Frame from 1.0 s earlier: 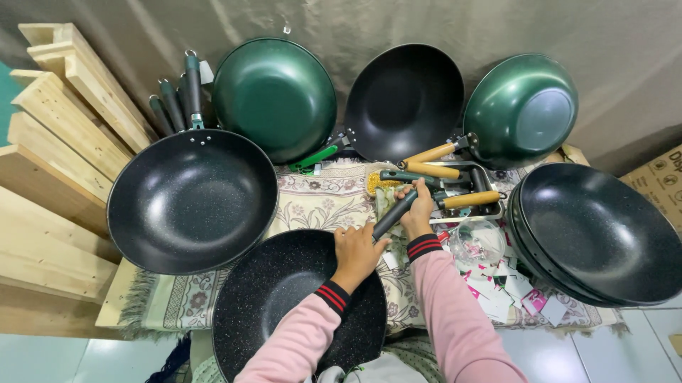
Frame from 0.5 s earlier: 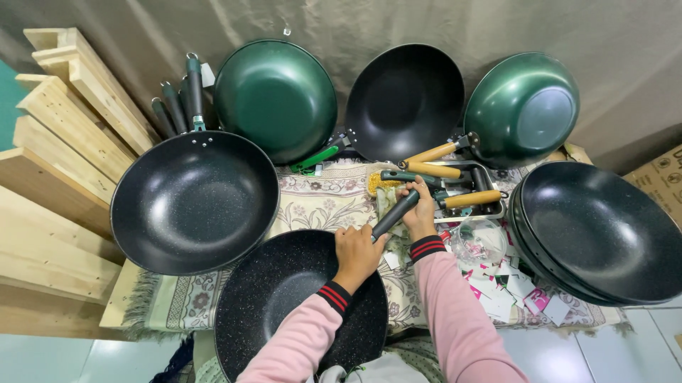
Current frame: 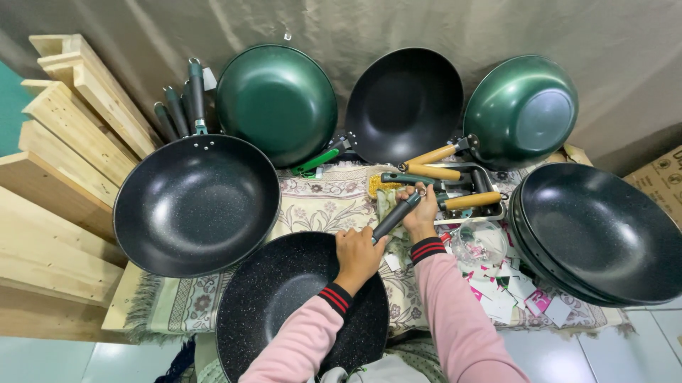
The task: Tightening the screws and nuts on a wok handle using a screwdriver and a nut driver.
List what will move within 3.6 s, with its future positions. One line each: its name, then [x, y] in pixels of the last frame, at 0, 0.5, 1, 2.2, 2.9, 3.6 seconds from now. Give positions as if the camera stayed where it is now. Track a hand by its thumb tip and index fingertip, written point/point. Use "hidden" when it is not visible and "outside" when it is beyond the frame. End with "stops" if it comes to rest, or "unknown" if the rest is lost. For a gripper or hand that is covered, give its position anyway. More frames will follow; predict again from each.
right hand: [430, 183]/[419, 186] [429, 185]/[416, 184] [428, 183]/[416, 184] [406, 185]/[405, 176] [428, 186]/[412, 177] [424, 190]/[414, 178]

